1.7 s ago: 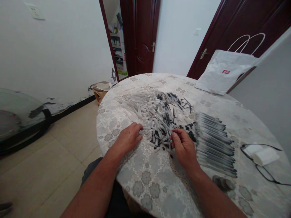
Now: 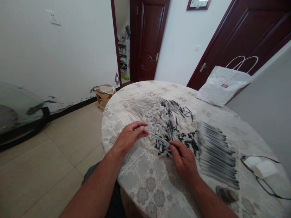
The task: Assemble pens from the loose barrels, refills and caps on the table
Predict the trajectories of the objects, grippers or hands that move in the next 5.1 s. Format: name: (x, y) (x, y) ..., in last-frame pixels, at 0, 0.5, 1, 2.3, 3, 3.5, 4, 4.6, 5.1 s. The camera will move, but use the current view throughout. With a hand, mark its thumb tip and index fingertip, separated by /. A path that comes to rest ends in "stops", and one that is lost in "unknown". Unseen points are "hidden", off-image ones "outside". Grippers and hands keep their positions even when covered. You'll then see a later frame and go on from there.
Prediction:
frosted gray pen: (158, 137) (158, 137) (158, 137) (216, 170) hidden hidden hidden hidden hidden
left hand: (145, 127)/(147, 126) (148, 129)/(148, 125) (151, 127)/(151, 128) (146, 134)/(145, 130) (141, 135)/(142, 131) (140, 136)/(143, 132) (145, 135)/(147, 132) (153, 131)/(153, 134) (151, 128)/(150, 131)
right hand: (172, 148)/(169, 144) (172, 148)/(169, 144) (168, 150)/(165, 144) (234, 177)/(230, 175) (205, 162)/(200, 159) (171, 143)/(171, 142) (169, 141)/(170, 142) (170, 140)/(171, 139) (173, 140)/(175, 144)

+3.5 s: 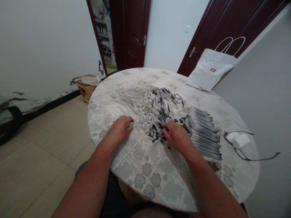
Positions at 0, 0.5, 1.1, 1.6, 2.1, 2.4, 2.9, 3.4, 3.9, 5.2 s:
frosted pen barrel: hidden (135, 124) (139, 120) (138, 119) (136, 118) (131, 115) (131, 116) (131, 116) (131, 116) (134, 117)
thin black ink refill: hidden hidden (164, 120) (165, 120) (158, 121) (151, 123) (149, 123) (149, 122) (149, 122) hidden
left hand: (132, 127)/(135, 123) (138, 126)/(139, 123) (145, 120)/(145, 124) (143, 118)/(142, 121) (135, 114)/(135, 117) (134, 113)/(132, 115) (134, 113)/(133, 116) (133, 113)/(132, 115) (134, 113)/(133, 116) (137, 115)/(137, 118)

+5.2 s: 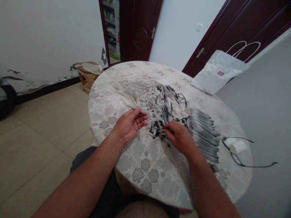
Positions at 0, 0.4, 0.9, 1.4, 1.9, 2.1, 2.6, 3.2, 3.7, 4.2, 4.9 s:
frosted pen barrel: (138, 111) (137, 112) (144, 116) (148, 118) (148, 117) (147, 117) (147, 117) (146, 118) (148, 120) stops
small black pen end plug: hidden (161, 137) (164, 122) (160, 123) (162, 122) (163, 122) (159, 123) (159, 124) (161, 126) stops
left hand: (141, 109)/(141, 113) (142, 109)/(141, 113) (151, 117)/(149, 116) (153, 119)/(151, 117) (153, 119)/(151, 117) (153, 119)/(151, 117) (154, 119)/(151, 118) (154, 121)/(153, 119) (156, 122)/(154, 121) stops
right hand: (165, 131)/(164, 131) (164, 140)/(162, 140) (164, 127)/(164, 123) (161, 125)/(162, 123) (166, 123)/(165, 122) (166, 124)/(166, 123) (159, 126)/(159, 123) (160, 127)/(161, 125) (162, 126)/(160, 129) (162, 127)/(160, 132) (162, 129)/(161, 128)

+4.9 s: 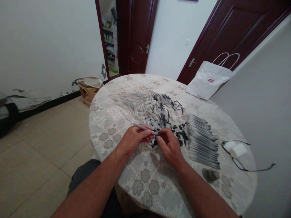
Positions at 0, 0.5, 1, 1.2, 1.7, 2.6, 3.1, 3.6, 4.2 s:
frosted pen barrel: (145, 129) (146, 129) (145, 130) (146, 130) (152, 128) (160, 129) (154, 129) (151, 128) (148, 129)
translucent pen cap: hidden hidden hidden hidden hidden (132, 128) (136, 122) (138, 124) (137, 124)
left hand: (153, 131)/(152, 131) (153, 132)/(152, 131) (152, 132)/(151, 131) (153, 132)/(151, 131) (139, 122)/(140, 127) (131, 132)/(134, 129) (136, 121)/(138, 125) (138, 121)/(139, 126) (138, 120)/(139, 124)
right hand: (159, 137)/(158, 136) (158, 138)/(158, 137) (158, 138)/(158, 141) (159, 136)/(160, 145) (162, 135)/(160, 138) (169, 133)/(169, 131) (167, 134)/(167, 132) (165, 135)/(166, 133) (160, 138)/(160, 135)

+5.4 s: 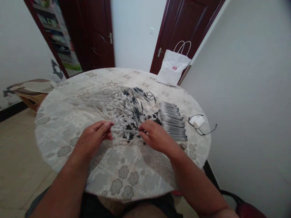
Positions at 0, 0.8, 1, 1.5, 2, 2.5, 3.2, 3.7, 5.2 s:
frosted pen barrel: (126, 131) (175, 134) (173, 131) hidden hidden hidden hidden hidden hidden
translucent pen cap: (114, 130) (166, 133) (166, 131) hidden hidden hidden hidden hidden hidden
frosted pen barrel: hidden hidden hidden hidden hidden hidden (115, 123) (110, 124) (99, 122)
thin black ink refill: hidden hidden hidden hidden hidden hidden hidden (131, 123) (122, 125)
left hand: (110, 124)/(113, 125) (103, 125)/(101, 123) (98, 125)/(98, 123) (95, 125)/(95, 120) (98, 127)/(99, 123) (122, 131)/(126, 126) (119, 135)/(122, 131) (115, 132)/(116, 126) (101, 121)/(101, 122)
right hand: (142, 133)/(141, 134) (187, 137)/(184, 136) (183, 134)/(180, 133) (141, 128)/(142, 128) (138, 128)/(142, 131) (139, 126)/(139, 127) (132, 128)/(134, 129) (134, 129)/(135, 130) (131, 131)/(130, 131)

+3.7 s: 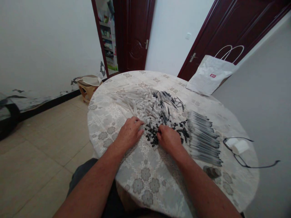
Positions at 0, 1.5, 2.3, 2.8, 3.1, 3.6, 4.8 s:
frosted pen barrel: (140, 122) (135, 118) (136, 119) (142, 125) (147, 130) (132, 119) (140, 123)
thin black ink refill: (157, 125) (151, 126) (150, 128) (151, 129) hidden hidden hidden
left hand: (143, 130)/(145, 125) (137, 117)/(136, 118) (139, 119)/(139, 120) (148, 128)/(148, 127) (151, 134)/(152, 134) (137, 119)/(138, 119) (147, 126)/(145, 124)
right hand: (159, 132)/(160, 133) (158, 134)/(157, 133) (159, 136)/(158, 136) (159, 136)/(154, 130) (155, 141)/(152, 134) (165, 128)/(163, 127) (156, 131)/(156, 129)

